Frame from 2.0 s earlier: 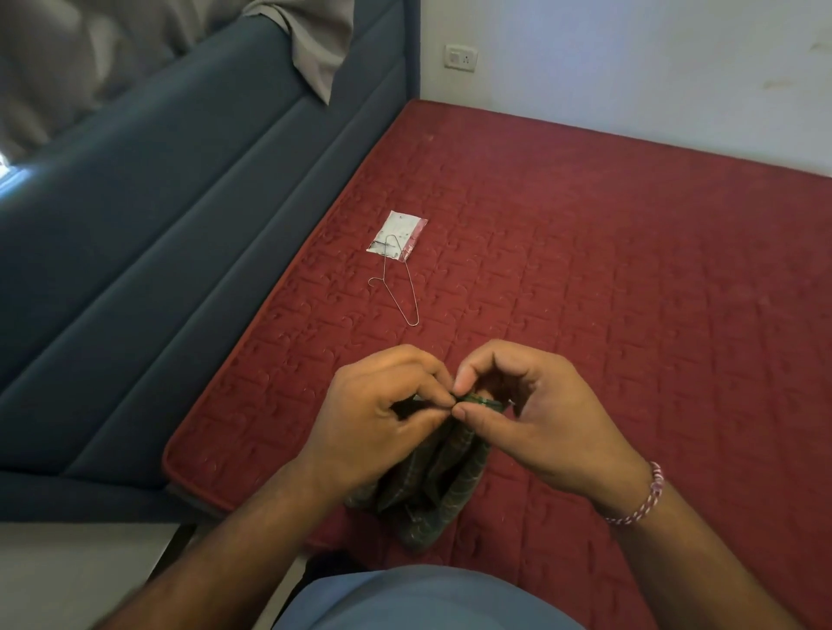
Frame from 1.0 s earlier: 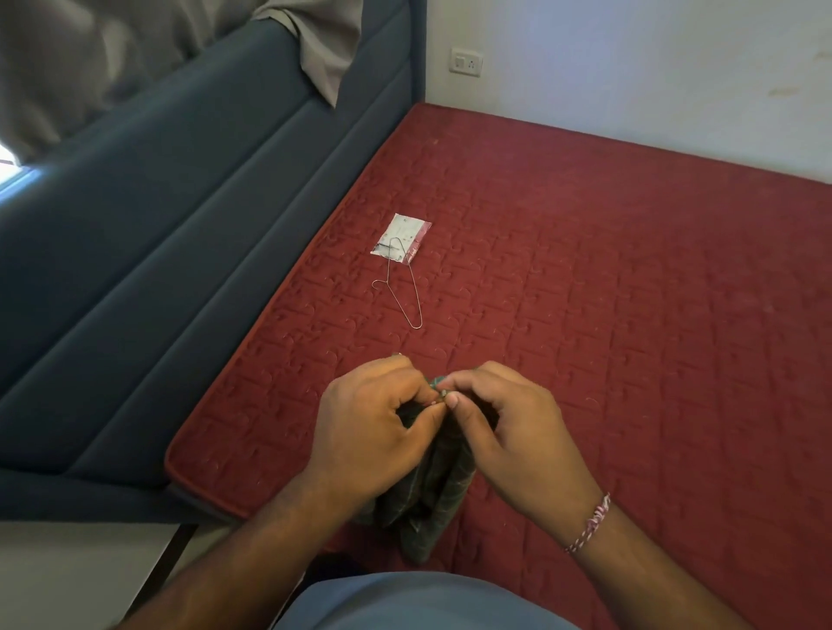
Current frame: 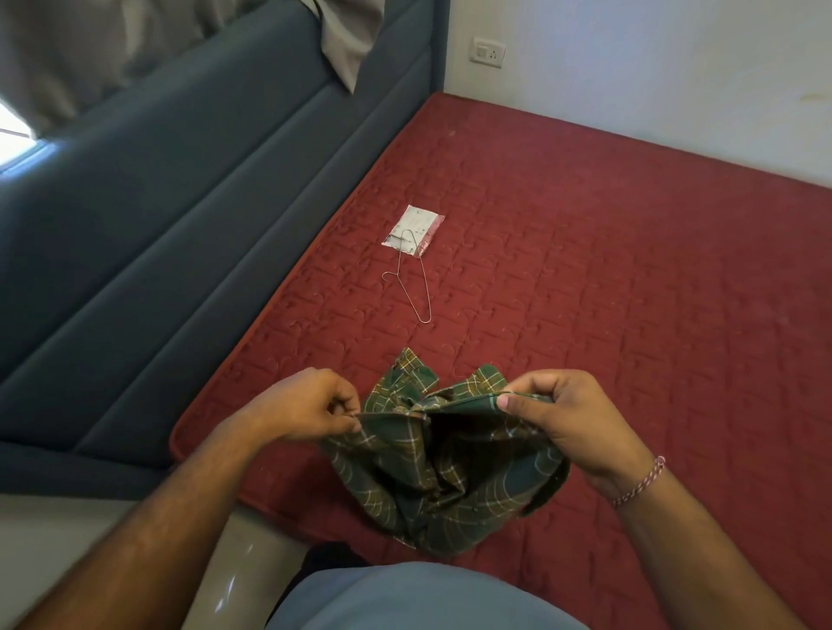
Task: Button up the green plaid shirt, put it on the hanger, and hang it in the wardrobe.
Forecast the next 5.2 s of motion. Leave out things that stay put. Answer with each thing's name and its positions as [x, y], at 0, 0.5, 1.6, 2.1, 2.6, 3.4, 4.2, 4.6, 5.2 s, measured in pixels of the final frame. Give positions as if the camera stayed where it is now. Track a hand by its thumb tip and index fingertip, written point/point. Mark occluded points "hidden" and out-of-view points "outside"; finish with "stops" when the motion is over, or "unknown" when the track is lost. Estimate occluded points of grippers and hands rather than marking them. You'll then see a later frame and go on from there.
green plaid shirt: [445, 461] [443, 426] [438, 454] [428, 464] [430, 463] [411, 428] [440, 434] [449, 448] [437, 461]
left hand: [356, 427]/[352, 429] [393, 344]/[393, 333] [445, 373]/[444, 368] [434, 378]/[434, 370] [437, 384]/[432, 381] [366, 331]/[372, 315] [417, 348]/[415, 342] [439, 361]/[436, 358] [451, 392]/[445, 389]
right hand: [497, 401]/[501, 407] [501, 372]/[493, 378] [461, 373]/[453, 364] [448, 391]/[451, 382] [451, 377]/[455, 374] [497, 397]/[502, 401] [480, 362]/[464, 373] [467, 374]/[459, 372] [460, 387]/[458, 385]

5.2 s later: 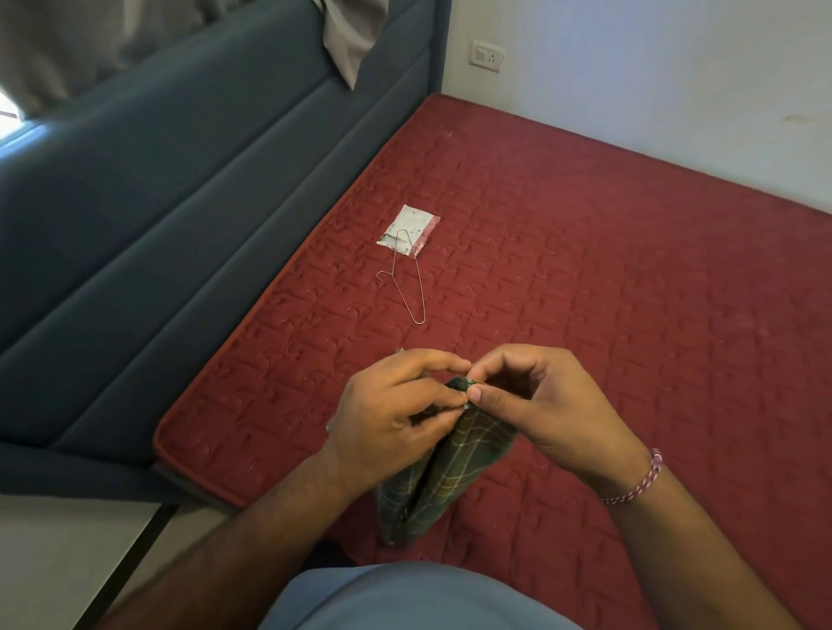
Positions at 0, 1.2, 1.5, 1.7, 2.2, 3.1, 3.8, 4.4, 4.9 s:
green plaid shirt: [445, 465] [356, 411] [338, 393] [329, 382] [307, 348] [298, 330] [298, 338] [286, 352] [290, 363]
left hand: [459, 396]/[453, 393] [375, 345]/[370, 341] [320, 349]/[323, 347] [286, 300]/[302, 292] [307, 287]/[309, 277] [320, 273]/[315, 267] [317, 286]/[319, 286] [322, 301]/[312, 309] [332, 323]/[337, 290]
right hand: [469, 392]/[468, 390] [379, 343]/[382, 343] [389, 343]/[391, 345] [391, 369]/[397, 367] [364, 310]/[364, 313] [332, 276]/[330, 279] [330, 280]/[327, 284] [324, 297]/[327, 291] [336, 315]/[336, 309]

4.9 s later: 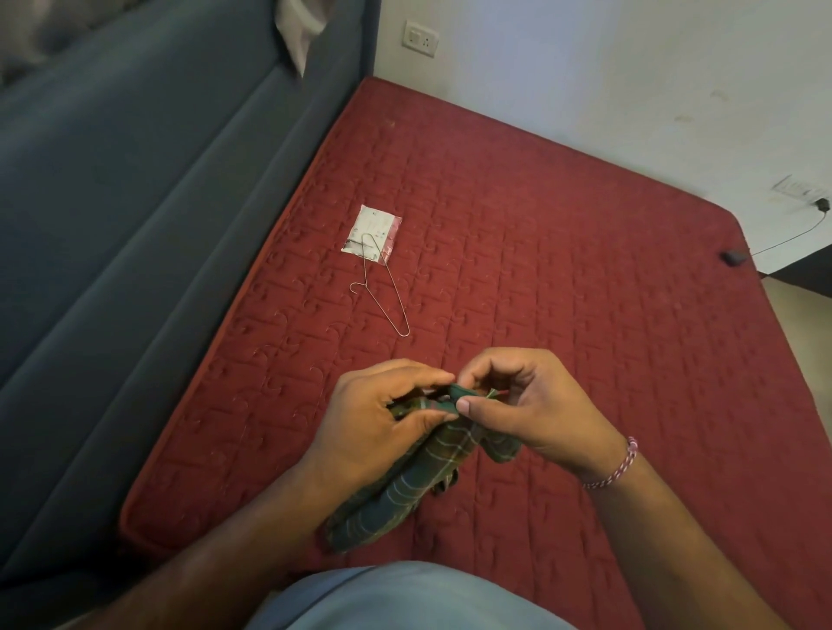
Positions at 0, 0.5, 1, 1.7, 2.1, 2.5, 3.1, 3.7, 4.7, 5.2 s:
green plaid shirt: [419, 468] [415, 478] [424, 482] [425, 478] [423, 492] [431, 470] [463, 417] [486, 399] [439, 434] [420, 388]
left hand: [448, 409]/[447, 371] [441, 399]/[434, 386] [451, 406]/[445, 398] [449, 383]/[444, 380] [445, 387]/[436, 389] [439, 372]/[426, 379] [490, 483]/[508, 474] [494, 419]/[481, 387] [410, 425]/[397, 407] [390, 335]/[386, 332]
right hand: [458, 404]/[462, 399] [459, 410]/[468, 412] [469, 421]/[479, 418] [468, 405]/[479, 409] [468, 402]/[483, 414] [456, 409]/[473, 417] [439, 407]/[444, 400] [574, 419]/[576, 405] [502, 416]/[501, 415] [486, 350]/[493, 354]

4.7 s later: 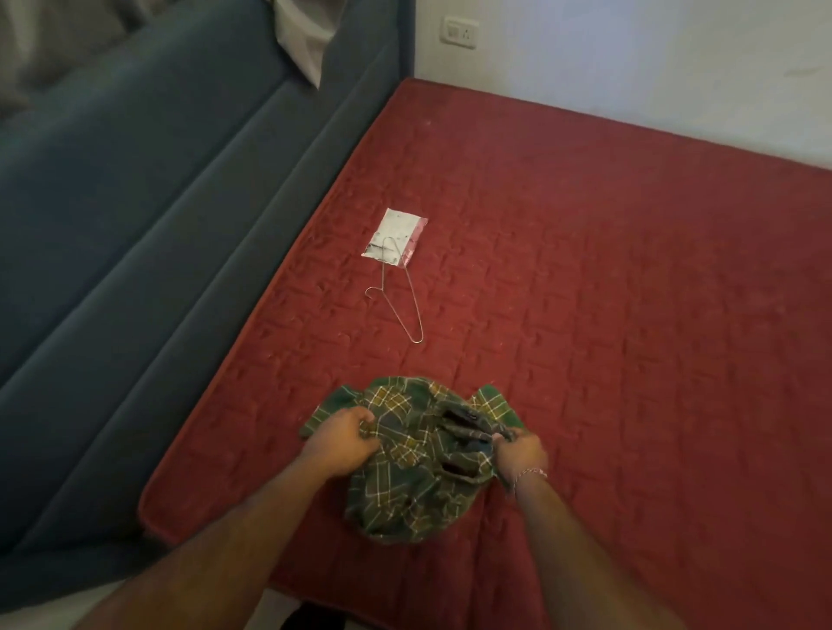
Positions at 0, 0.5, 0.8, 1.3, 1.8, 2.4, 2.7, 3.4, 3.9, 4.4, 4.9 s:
green plaid shirt: [416, 452] [411, 399] [421, 408] [413, 404] [438, 352] [576, 301] [583, 315] [506, 323] [538, 370] [496, 399] [432, 405]
wire hanger: [397, 290] [397, 290] [397, 290] [406, 294] [416, 287] [560, 162] [602, 113] [574, 215] [589, 211] [548, 228] [466, 242]
left hand: [376, 440]/[370, 420] [387, 342]/[384, 338] [417, 331]/[390, 332] [352, 331]/[361, 326] [301, 293]/[301, 303] [397, 104]/[415, 117] [451, 157]/[425, 149] [408, 98]/[403, 145] [497, 251]/[508, 220] [507, 309]/[505, 285] [450, 328]/[447, 320]
right hand: [495, 437]/[498, 436] [487, 361]/[493, 365] [495, 385]/[491, 373] [496, 378]/[491, 343] [532, 277]/[499, 233] [651, 61]/[612, 120] [734, 1]/[675, 82] [671, 181]/[668, 214] [622, 131]/[611, 197] [550, 139]/[558, 209] [456, 197]/[474, 238]

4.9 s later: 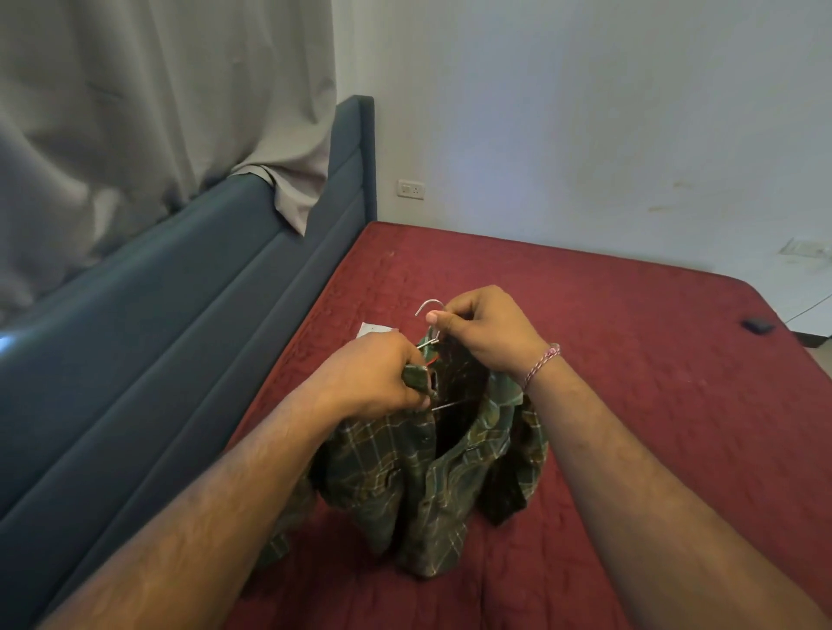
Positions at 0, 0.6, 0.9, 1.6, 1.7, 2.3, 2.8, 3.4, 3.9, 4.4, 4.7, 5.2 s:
green plaid shirt: [422, 461] [391, 416] [374, 416] [362, 437] [355, 438] [353, 445] [345, 436] [337, 443] [333, 442] [319, 441] [329, 442] [326, 437]
wire hanger: [434, 343] [399, 318] [374, 306] [379, 317] [380, 317] [371, 311] [353, 307] [341, 305] [340, 312] [336, 302] [313, 291] [321, 295]
left hand: [430, 402]/[427, 396] [416, 367]/[415, 366] [394, 347]/[398, 352] [389, 360]/[397, 367] [387, 361]/[397, 367] [388, 356]/[381, 375] [378, 342]/[386, 349] [370, 346]/[381, 350] [368, 346]/[365, 363] [354, 339]/[358, 343] [351, 318]/[357, 325] [362, 331]/[370, 333]
right hand: [425, 315]/[439, 340] [462, 356]/[465, 356] [434, 349]/[438, 335] [401, 362]/[406, 352] [400, 363]/[403, 352] [409, 354]/[404, 346] [392, 347]/[388, 336] [380, 348]/[378, 347] [389, 342]/[371, 343] [365, 338]/[359, 330] [361, 319]/[359, 314] [380, 328]/[379, 328]

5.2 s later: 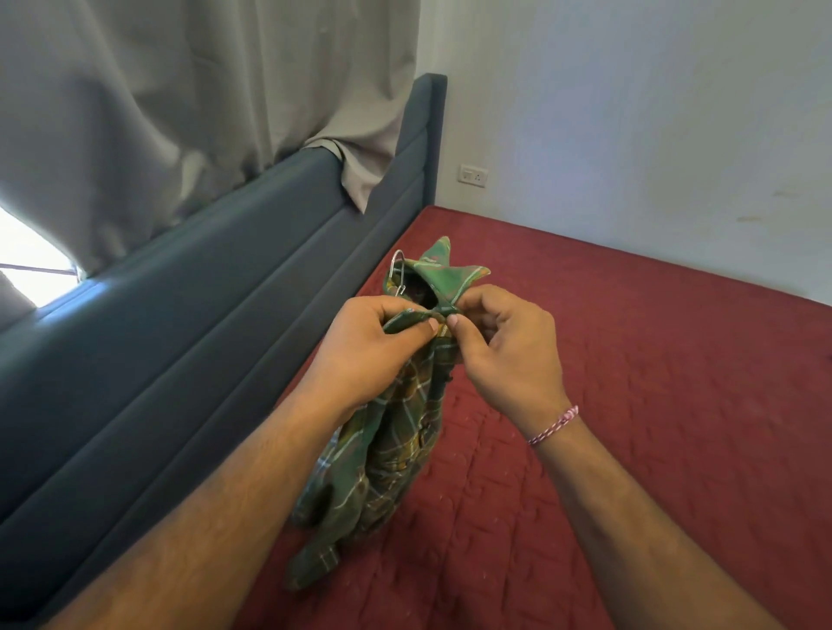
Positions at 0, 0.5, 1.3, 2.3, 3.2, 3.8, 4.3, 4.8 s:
green plaid shirt: [387, 422] [381, 421] [400, 435] [392, 419] [390, 402] [391, 378] [376, 401] [371, 407]
wire hanger: [397, 278] [407, 288] [398, 279] [417, 276] [409, 260] [377, 215] [375, 230] [364, 239]
left hand: [434, 320]/[442, 323] [426, 333]/[432, 336] [424, 316]/[435, 330] [431, 312]/[440, 327] [418, 309]/[423, 319] [389, 262]/[404, 267] [393, 268]/[415, 283] [390, 265]/[398, 284]
right hand: [452, 318]/[452, 319] [449, 331]/[436, 319] [433, 332]/[437, 323] [452, 324]/[444, 327] [437, 307]/[440, 306] [443, 334]/[434, 327] [448, 324]/[448, 305] [430, 322]/[428, 320]

